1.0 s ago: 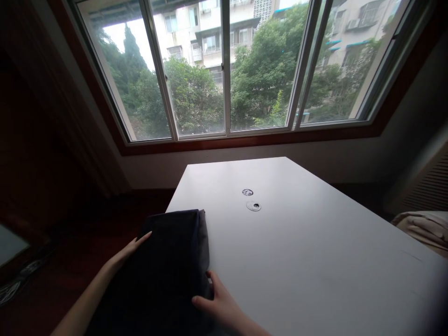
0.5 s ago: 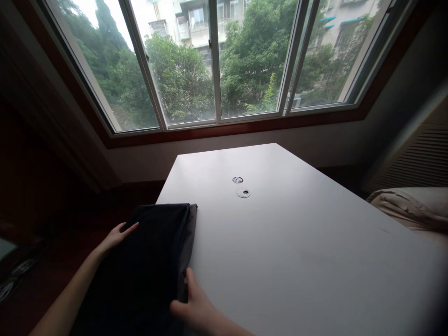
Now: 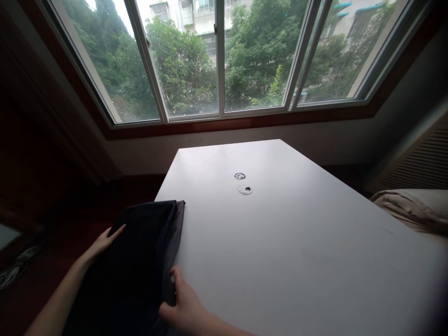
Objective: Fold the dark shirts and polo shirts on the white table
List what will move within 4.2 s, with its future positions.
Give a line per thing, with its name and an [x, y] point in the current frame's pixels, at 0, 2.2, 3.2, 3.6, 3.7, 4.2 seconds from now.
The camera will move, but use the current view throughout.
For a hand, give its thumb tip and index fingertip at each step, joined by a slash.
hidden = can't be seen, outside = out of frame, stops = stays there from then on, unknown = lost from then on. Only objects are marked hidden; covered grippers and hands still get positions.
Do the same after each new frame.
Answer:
black polo shirt with striped sleeve: [126, 263] [115, 253] [134, 265] stops
left hand: [124, 224]/[124, 228] [109, 293]/[116, 267] [251, 245]/[249, 222] [253, 236]/[252, 217] [251, 235]/[251, 218] [250, 237]/[249, 222]

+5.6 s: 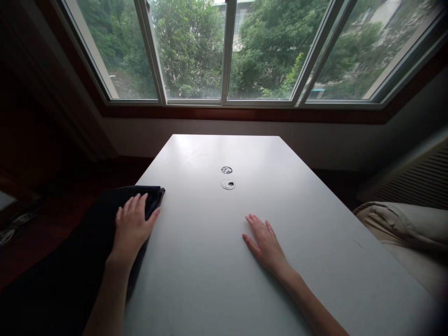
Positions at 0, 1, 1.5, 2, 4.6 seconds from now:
black polo shirt with striped sleeve: [87, 257] [157, 272] [239, 284] [228, 283] [251, 265]
left hand: [158, 208]/[147, 196] [162, 246]/[174, 237] [222, 273]/[238, 251] [181, 273]/[186, 245] [182, 212]/[186, 196]
right hand: [245, 235]/[245, 218] [226, 265]/[224, 235] unknown

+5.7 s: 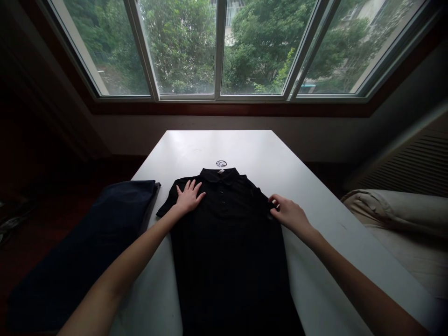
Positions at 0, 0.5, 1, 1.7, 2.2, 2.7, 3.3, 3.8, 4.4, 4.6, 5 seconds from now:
black polo shirt with striped sleeve: [230, 247] [232, 251] [231, 253] [230, 255] [235, 253] [233, 259] [231, 262] [228, 245] [238, 231] [242, 226] [243, 225]

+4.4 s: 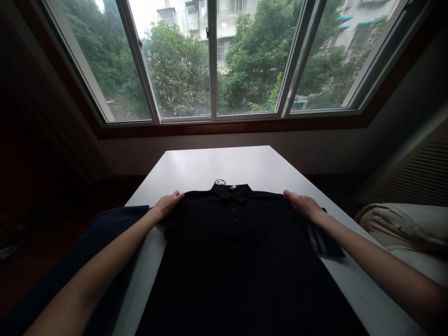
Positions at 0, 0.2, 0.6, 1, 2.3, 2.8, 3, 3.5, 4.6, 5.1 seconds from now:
black polo shirt with striped sleeve: [242, 261] [246, 255] [247, 254] [248, 254] [247, 260] stops
left hand: [175, 201]/[181, 200] [180, 197]/[188, 196] [182, 196]/[184, 191] unknown
right hand: [287, 199]/[284, 198] [286, 192]/[282, 191] [282, 189]/[280, 190] [244, 192]/[241, 190] [242, 188]/[243, 184] [205, 200]/[201, 195] [185, 210]/[180, 207] [183, 211]/[180, 206] [198, 198]/[198, 190] [195, 197]/[196, 194]

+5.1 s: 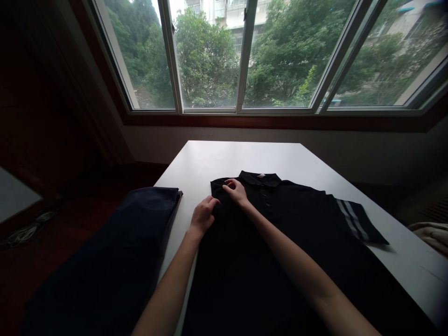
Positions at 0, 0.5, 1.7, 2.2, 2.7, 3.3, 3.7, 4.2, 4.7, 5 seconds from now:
black polo shirt with striped sleeve: [279, 259] [279, 250] [274, 252] [274, 251] [272, 251] [274, 252] [274, 255] [276, 268] [280, 269] [272, 255]
left hand: [209, 213]/[220, 206] [207, 210]/[216, 204] [212, 216]/[223, 210] [214, 216]/[224, 211] [219, 215]/[224, 211] [229, 214]/[228, 201] [233, 221]/[229, 202] [237, 206]/[239, 208] [338, 206]/[337, 199] [336, 210]/[334, 203]

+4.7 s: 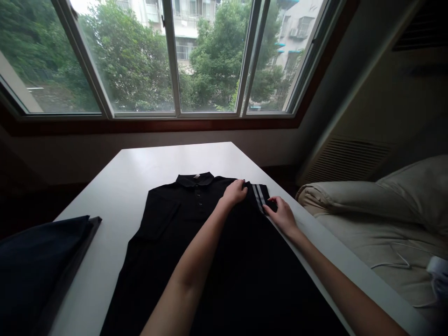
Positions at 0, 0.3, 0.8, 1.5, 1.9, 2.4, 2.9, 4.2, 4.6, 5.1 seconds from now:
black polo shirt with striped sleeve: [214, 261] [207, 251] [208, 250] [205, 250] [216, 252] [218, 255] [213, 257] [213, 251] stops
left hand: [246, 190]/[246, 185] [248, 193]/[247, 188] [242, 178]/[243, 182] [257, 203]/[258, 203] [239, 187]/[235, 185] [226, 190]/[232, 187] [236, 185]/[232, 186] [241, 182]/[234, 183] [233, 192]/[227, 191] [230, 190]/[227, 189]
right hand: [265, 204]/[268, 202] [269, 202]/[276, 194] [259, 214]/[242, 204] [248, 218]/[236, 212] [257, 217]/[245, 203] [264, 213]/[264, 212] [264, 215]/[262, 212] [267, 214]/[257, 206] [267, 214]/[259, 209] [266, 214]/[260, 213]

